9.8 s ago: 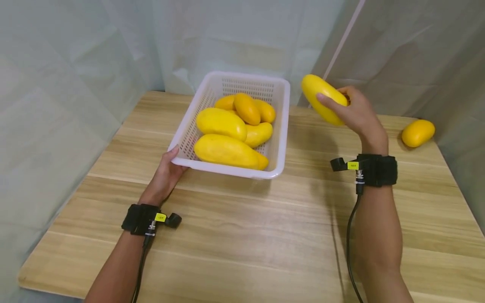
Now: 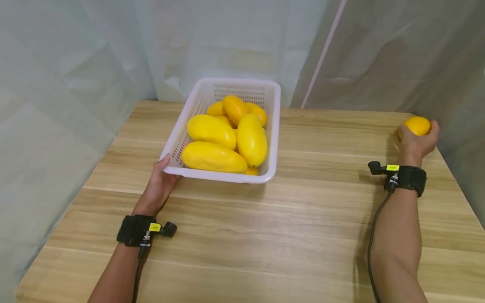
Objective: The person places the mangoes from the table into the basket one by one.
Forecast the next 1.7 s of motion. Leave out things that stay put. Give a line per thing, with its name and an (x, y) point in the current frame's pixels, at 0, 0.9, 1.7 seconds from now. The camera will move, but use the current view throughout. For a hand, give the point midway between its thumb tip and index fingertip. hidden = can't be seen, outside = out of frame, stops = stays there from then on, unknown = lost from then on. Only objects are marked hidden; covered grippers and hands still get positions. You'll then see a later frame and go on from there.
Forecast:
small orange-yellow mango: (415, 127) (405, 119) (372, 104)
right hand: (410, 122) (400, 112) (366, 97)

